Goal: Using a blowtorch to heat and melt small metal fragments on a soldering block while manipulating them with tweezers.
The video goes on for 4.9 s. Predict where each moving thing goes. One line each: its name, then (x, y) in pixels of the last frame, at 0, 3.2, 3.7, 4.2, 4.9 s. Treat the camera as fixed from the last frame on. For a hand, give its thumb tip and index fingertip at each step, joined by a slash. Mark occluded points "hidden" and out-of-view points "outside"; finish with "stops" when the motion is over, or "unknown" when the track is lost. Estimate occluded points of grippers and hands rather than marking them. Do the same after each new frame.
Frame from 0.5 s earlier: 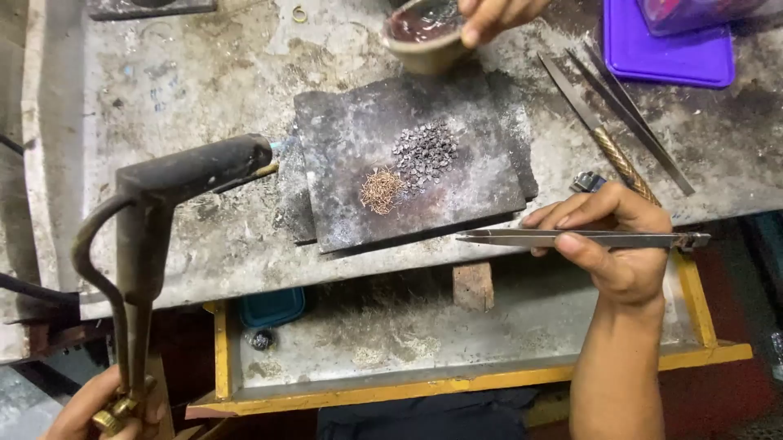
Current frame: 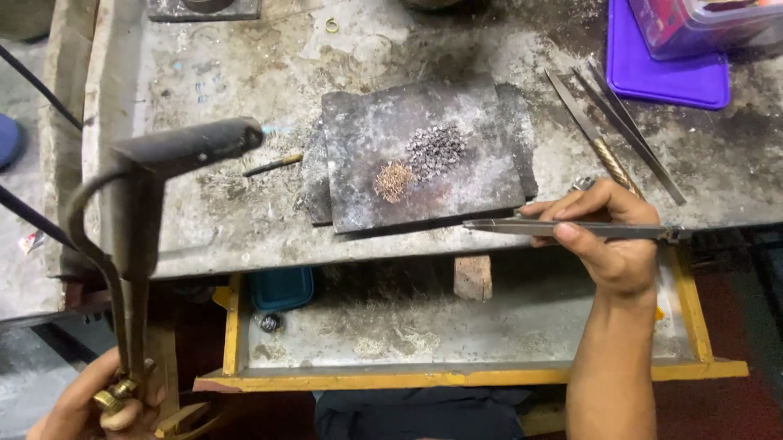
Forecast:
gas blowtorch: (138, 226) hidden hidden (158, 232) (384, 268)
long steel tweezers: (575, 229) (584, 203) (564, 200) (541, 206) (550, 230)
right hand: (557, 228)/(565, 219) (576, 205)/(582, 196) (542, 204)/(561, 194) (511, 206)/(528, 202) (520, 235)/(537, 222)

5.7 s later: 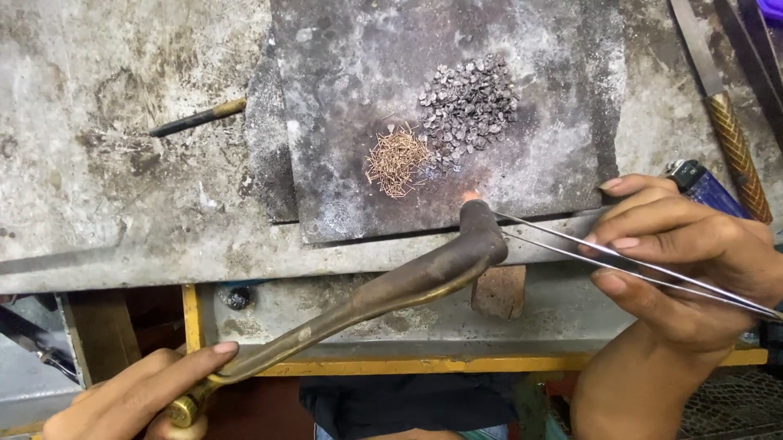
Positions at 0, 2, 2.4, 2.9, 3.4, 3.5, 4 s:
gas blowtorch: (389, 293) hidden hidden hidden (290, 276) (338, 303) (385, 296)
long steel tweezers: (636, 269) (654, 236) (699, 225) (717, 138) (710, 198) (693, 237) (652, 246)
right hand: (599, 271)/(639, 258) (665, 230)/(662, 249) (671, 191)/(713, 223) (591, 134)/(675, 159) (695, 176)/(718, 197) (688, 235)/(719, 234) (636, 250)/(667, 241)

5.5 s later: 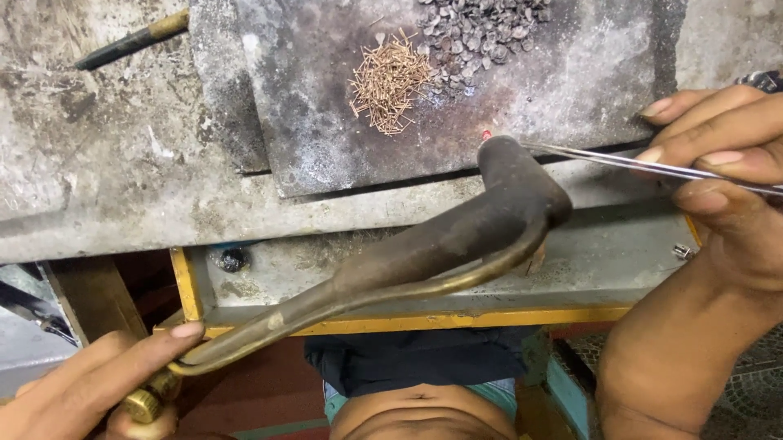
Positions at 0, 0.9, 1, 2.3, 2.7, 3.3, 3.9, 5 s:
gas blowtorch: (385, 269) (392, 264) (390, 263) (391, 272) (380, 281) (222, 232) (183, 171) (196, 164)
left hand: (144, 399)/(200, 326) (146, 402)/(206, 325) (150, 398)/(208, 325) (139, 405)/(181, 332) (149, 435)/(154, 336) (113, 402)/(125, 336) (144, 336)/(144, 274) (145, 341)/(156, 280)
right hand: (704, 186)/(705, 170) (704, 188)/(702, 172) (704, 189)/(701, 173) (699, 187)/(685, 180) (708, 197)/(695, 178) outside outside outside

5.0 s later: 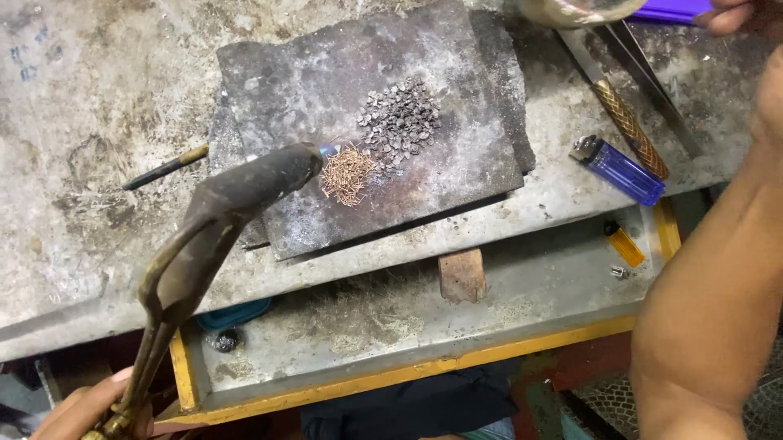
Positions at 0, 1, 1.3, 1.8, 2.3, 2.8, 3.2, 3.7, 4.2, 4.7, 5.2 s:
gas blowtorch: (196, 257) (222, 271) (211, 275) (234, 280) (313, 303) (363, 290) (368, 301) (374, 318) (378, 329) (325, 399) (302, 415)
long steel tweezers: hidden (622, 19) (594, 192) (535, 207) (539, 202) (548, 203) (547, 213) (541, 210) (540, 217) (539, 236) (534, 239)
small ceramic crucible: (581, 10) (444, 57) stops
tiny metal fragment: hidden hidden hidden (392, 166) (408, 201) (403, 192) (403, 192) (403, 192) (403, 192) (403, 192) (406, 200)
left hand: (145, 432)/(156, 368) outside/(139, 377) outside/(130, 381) outside/(138, 374) outside/(185, 373) (180, 395)/(225, 355) (177, 433)/(214, 368) outside/(212, 380) outside/(209, 387) (147, 437)/outside outside
right hand: outside/(711, 8) (661, 9)/(625, 14) (570, 183)/(597, 171) (491, 205)/(524, 197) (537, 183)/(566, 200) (557, 200)/(573, 197) (553, 207)/(565, 213) (555, 206)/(562, 218) (572, 230)/(569, 208) (550, 259)/(561, 223) (546, 258)/(545, 233)

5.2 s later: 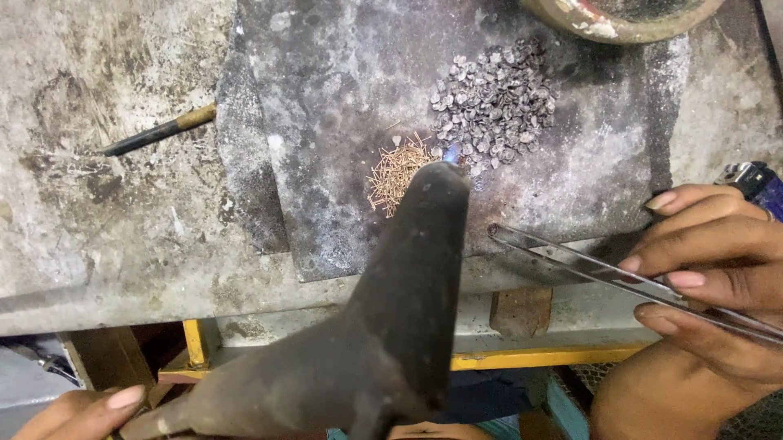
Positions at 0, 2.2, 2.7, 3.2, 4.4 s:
gas blowtorch: (312, 379) hidden hidden (233, 324) (225, 291)
long steel tweezers: (642, 287) (639, 300) (642, 267) (603, 289) (686, 194)
tiny metal fragment: (493, 229) (472, 215) (472, 215) hidden hidden
right hand: (652, 314)/(665, 288) (623, 303)/(672, 298) (647, 289)/(681, 266) (578, 294)/(604, 284) (731, 161)/(742, 179)

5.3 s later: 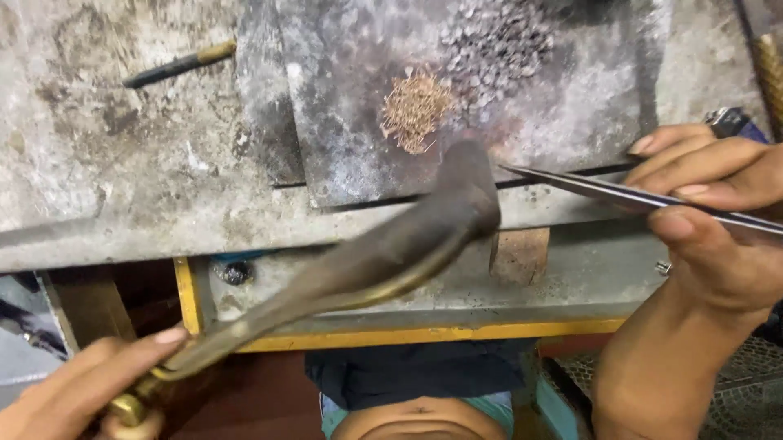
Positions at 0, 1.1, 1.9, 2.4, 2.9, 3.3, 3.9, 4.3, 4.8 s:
gas blowtorch: (355, 269) (96, 231) (139, 251) (184, 226) (199, 227) (361, 277) (393, 278) (390, 293) (398, 295)
long steel tweezers: (648, 199) (419, 305) (404, 291) (628, 207) (674, 150) (645, 199) (629, 210) (622, 208) (613, 201)
left hand: (151, 399)/(183, 330) outside/(60, 379) outside/(54, 382) (64, 417)/(75, 370) (100, 417)/(112, 343) (140, 402)/(188, 336) (161, 390)/(207, 319) (144, 403)/(200, 331) (140, 390)/(203, 333)
right hand: (663, 215)/(701, 197) (458, 297)/(432, 303) (444, 276)/(403, 278) (688, 209)/(648, 209) (716, 137)/(662, 148) (665, 217)/(692, 204) (654, 221)/(660, 210) (656, 216)/(638, 213) (651, 198)/(626, 200)

